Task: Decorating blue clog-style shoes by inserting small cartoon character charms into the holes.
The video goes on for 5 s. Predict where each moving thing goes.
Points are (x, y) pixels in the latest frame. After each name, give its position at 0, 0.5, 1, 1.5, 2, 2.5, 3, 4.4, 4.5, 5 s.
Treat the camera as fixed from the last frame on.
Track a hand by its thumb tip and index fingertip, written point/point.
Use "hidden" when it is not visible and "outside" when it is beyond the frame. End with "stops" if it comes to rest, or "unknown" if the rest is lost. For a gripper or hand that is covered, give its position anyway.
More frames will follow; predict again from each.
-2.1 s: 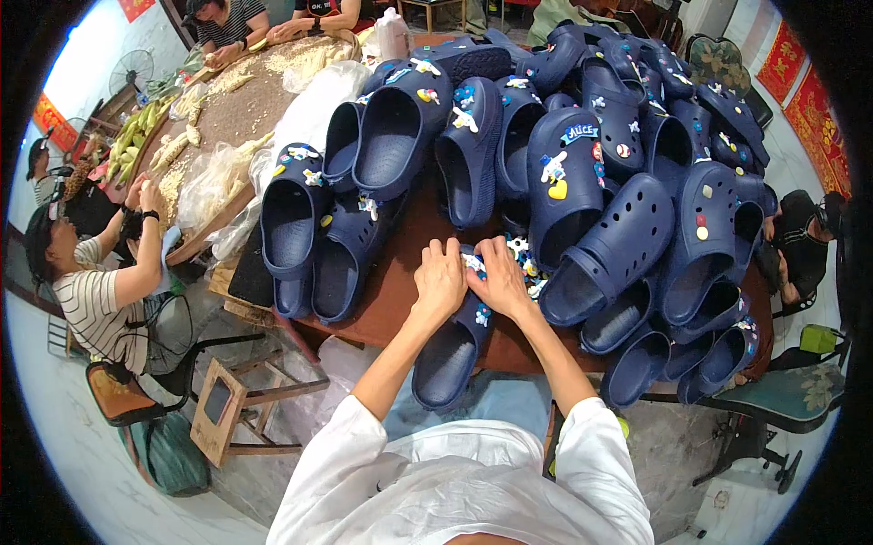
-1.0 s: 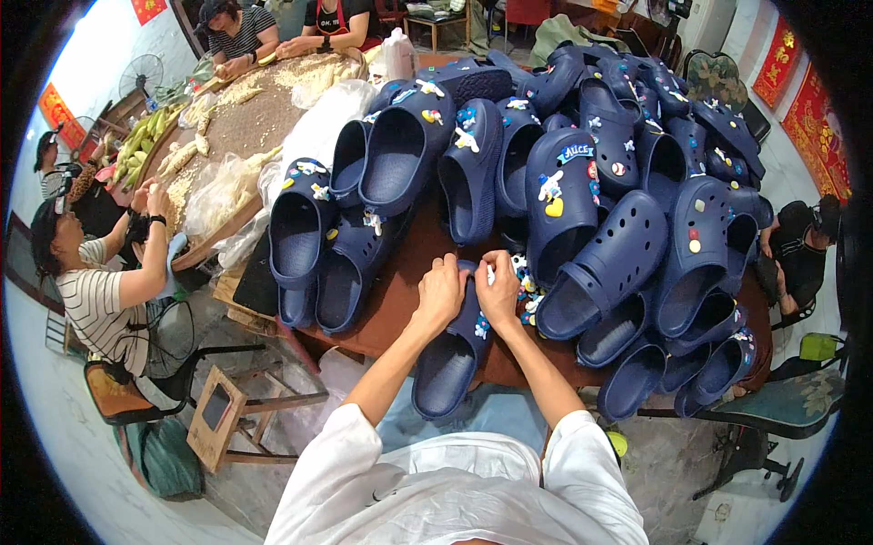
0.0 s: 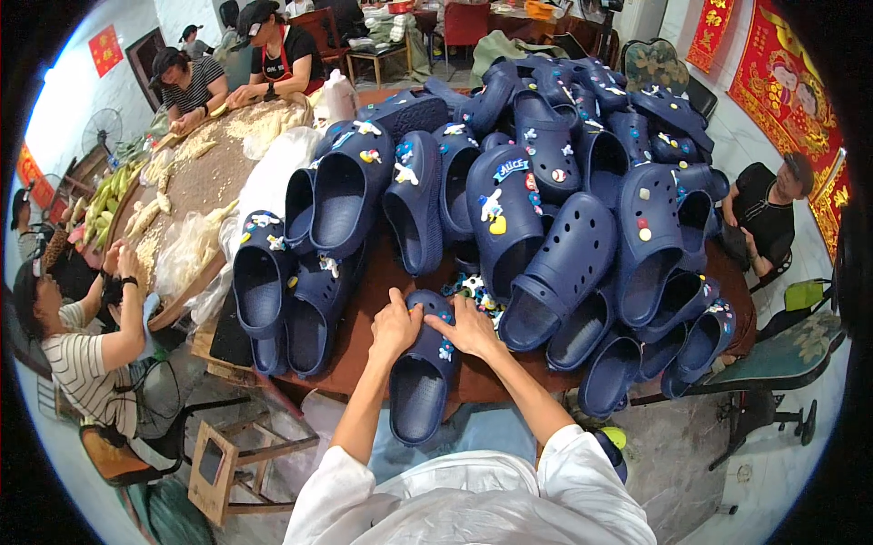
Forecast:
left hand: (422, 306)/(399, 299) (417, 309)/(406, 296) (413, 294)/(403, 292) (417, 317)/(397, 313) (452, 311)/(440, 303) (413, 323)/(389, 321) (398, 317)/(390, 316) (406, 333)/(399, 334) (402, 332)/(398, 332) (394, 330)/(397, 328)
right hand: (429, 319)/(457, 300) (452, 307)/(461, 302) (445, 324)/(463, 308) (441, 335)/(467, 328) (447, 331)/(466, 328) (437, 341)/(459, 334) (456, 336)/(461, 332) (446, 356)/(446, 343) (444, 354)/(449, 346) (449, 349)/(457, 350)

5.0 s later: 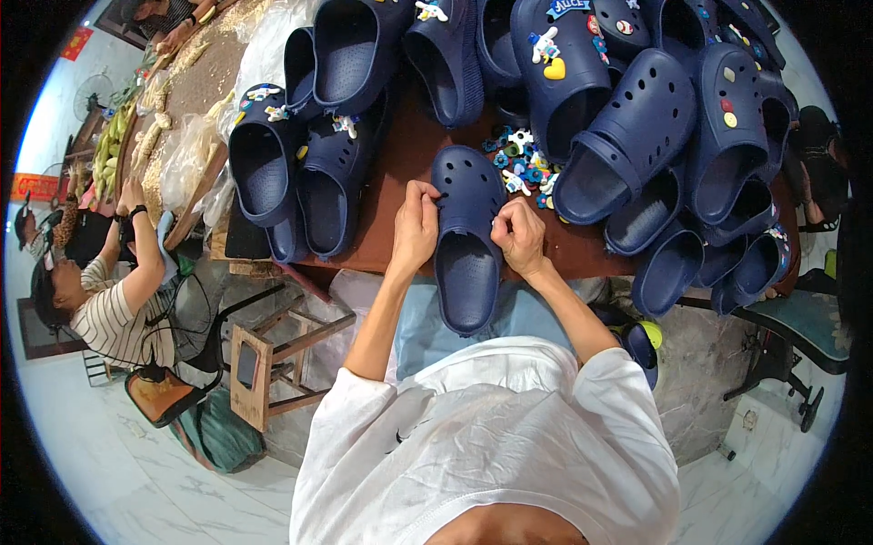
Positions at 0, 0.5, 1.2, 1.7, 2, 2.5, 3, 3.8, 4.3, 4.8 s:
left hand: (427, 195)/(431, 193) (444, 202)/(441, 195) (451, 191)/(446, 190) (514, 166)/(518, 148) (477, 195)/(472, 170) (460, 202)/(462, 180) (462, 203)/(462, 180) (460, 206)/(427, 188) (439, 228)/(434, 193) (438, 223)/(434, 190)
right hand: (493, 217)/(502, 218) (495, 210)/(492, 202) (492, 211)/(490, 200) (489, 231)/(492, 201) (488, 218)/(485, 199) (480, 217)/(474, 202) (483, 193)/(484, 190) (462, 187)/(458, 180) (437, 205)/(449, 189) (439, 197)/(450, 186)

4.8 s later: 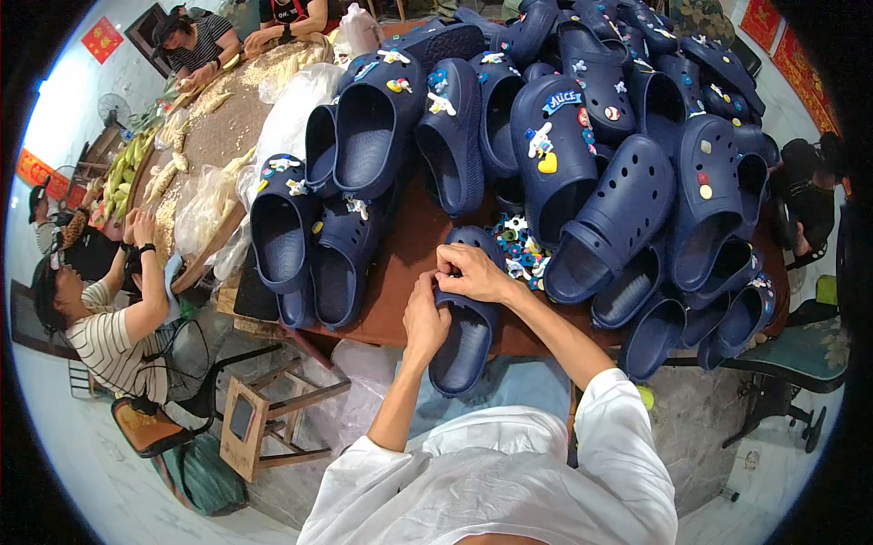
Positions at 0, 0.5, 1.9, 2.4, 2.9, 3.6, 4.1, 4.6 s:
left hand: (438, 303)/(435, 273) (437, 302)/(433, 277) (441, 307)/(441, 282) (427, 314)/(429, 293) (433, 304)/(448, 293) (436, 300)/(445, 293) (426, 311)/(435, 303) (437, 329)/(446, 328)
right hand: (440, 280)/(450, 270) (433, 278)/(450, 270) (474, 284)/(471, 273) (437, 288)/(446, 281) (453, 298)/(451, 290) (455, 303)/(450, 287) (464, 302)/(454, 284) (478, 295)/(470, 282)

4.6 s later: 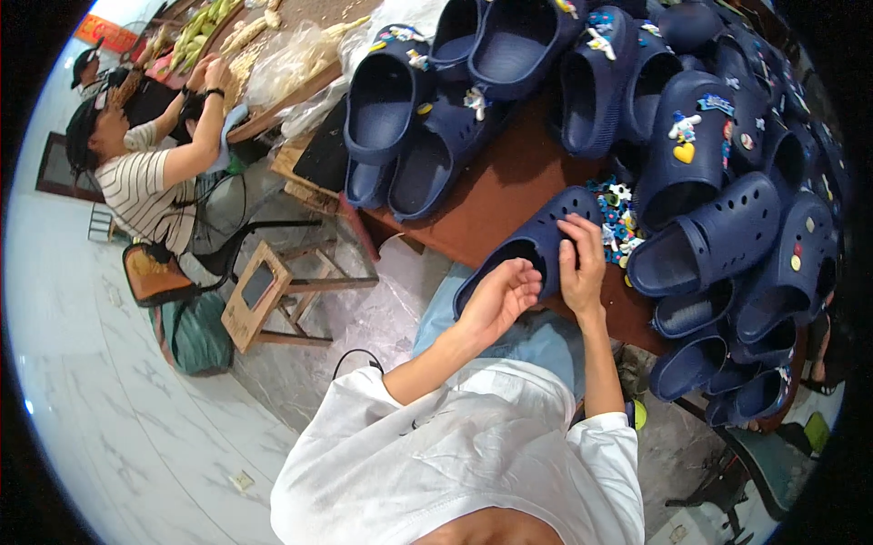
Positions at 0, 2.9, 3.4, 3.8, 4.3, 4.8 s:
navy blue clog with small charms: (532, 252) (570, 454) hidden hidden hidden hidden
plain navy blue clog with strap: (709, 236) (709, 236) (709, 236) (709, 236) (710, 234) (701, 272)
yellow heart charm: (683, 153) (683, 153) (683, 153) (683, 153) (679, 150) (671, 133)
left hand: (512, 259)/(522, 262) (487, 240)/(497, 234) (593, 216)/(600, 204) (652, 208)/(630, 158) (644, 191)/(634, 160) (618, 184)/(615, 162)
right hand: (566, 242)/(563, 225) (595, 464)/(589, 458) (618, 388)/(621, 382) (659, 297)/(700, 292) (664, 274)/(695, 276) (665, 321)/(671, 308)

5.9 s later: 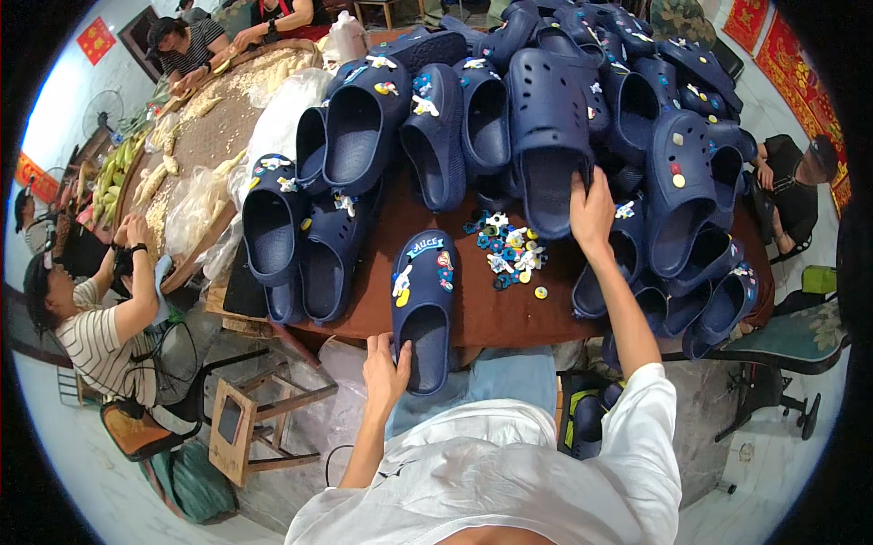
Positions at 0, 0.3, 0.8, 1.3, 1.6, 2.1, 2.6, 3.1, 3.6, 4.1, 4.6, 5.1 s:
navy blue clog with Alice decoration: (424, 311) (423, 309) (425, 301) (423, 303) (453, 308) (456, 311) (472, 309) stops
plain navy blue clog with strap: (551, 140) (541, 119) (528, 136) (530, 145) stops
blue Alice banner charm: (426, 245) (425, 246) (427, 244) (422, 245) (461, 251) (462, 250) (475, 244) (475, 244) (480, 243) (479, 245) (475, 246) (472, 248)
yellow heart charm: (402, 297) (402, 298) (404, 296) (401, 294) (434, 299) hidden hidden hidden hidden hidden (457, 295) (456, 299)
white and blue cartoon figure charm: (401, 281) (401, 281) (404, 279) (400, 278) (435, 281) (438, 280) (454, 274) hidden hidden hidden (456, 275) (452, 277)
red and white cartoon charm: (443, 259) (442, 259) (444, 259) (440, 258) (479, 267) (482, 266) (493, 257) (502, 261) hidden hidden hidden hidden
small blue cartoon charm: (446, 274) (444, 274) (444, 274) (443, 272) hidden hidden hidden (494, 276) (494, 275) (496, 274) (513, 267) hidden
left hand: (405, 344)/(392, 334) (409, 344)/(393, 324) (442, 352)/(431, 328) (433, 312)/(436, 297) (474, 328)/(472, 310) (446, 286)/(443, 274) (468, 275)/(461, 257) (475, 268)/(492, 251) (475, 267)/(493, 253) (474, 267)/(491, 253) (440, 268)/(448, 257) (459, 281)/(430, 282)
right hand: (577, 174)/(586, 165) (560, 146)/(576, 134) (548, 169)/(576, 141) (508, 267)/(510, 257) (473, 286)/(493, 261) (473, 274)/(495, 266) (480, 262)/(506, 269) (500, 251)/(504, 263) (507, 252)/(516, 255) (487, 267)/(504, 287) (511, 267)/(521, 267) (489, 279)/(504, 288)

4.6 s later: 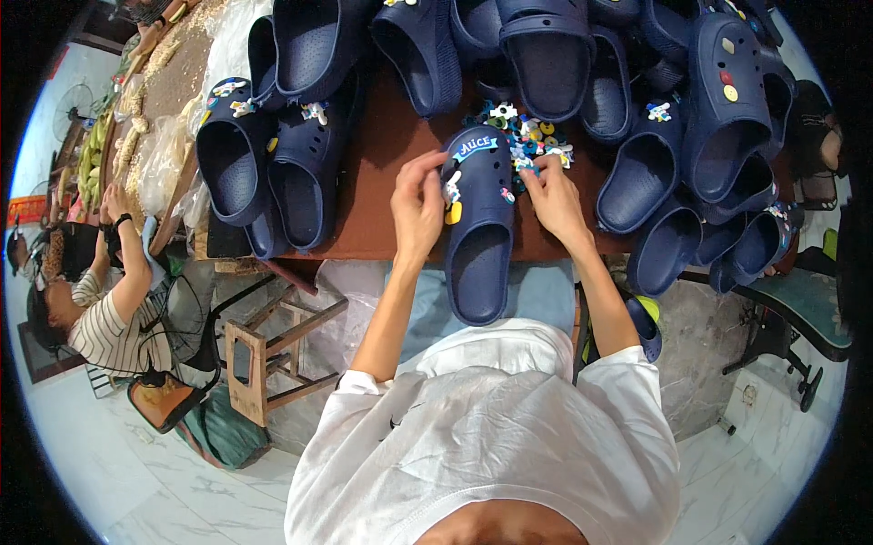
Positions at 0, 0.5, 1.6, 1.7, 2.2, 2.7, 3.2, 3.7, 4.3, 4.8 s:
blue Alice banner charm: (476, 146) (473, 147) (488, 149) (485, 148) (486, 148) (500, 143) (498, 147) (496, 150) (501, 145) hidden
white and blue cartoon figure charm: (452, 187) (448, 187) (460, 185) (458, 186) (436, 194) (502, 181) hidden hidden hidden hidden
left hand: (436, 173)/(445, 160) (460, 187)/(427, 189) (468, 185)/(437, 182) (463, 186)/(437, 175) (432, 188)/(431, 183) (491, 162)/(496, 163) (495, 163)/(494, 136) (491, 157)/(492, 139) (499, 151)/(491, 132) (464, 196)/(438, 179)
right hand: (523, 169)/(535, 168) (496, 184)/(515, 194) (481, 216)/(503, 186) (478, 216)/(501, 186) (483, 215)/(503, 188) (506, 186)/(509, 167) (539, 164)/(550, 145) (506, 166)/(503, 138) (503, 164)/(505, 132) (546, 160)/(553, 148)

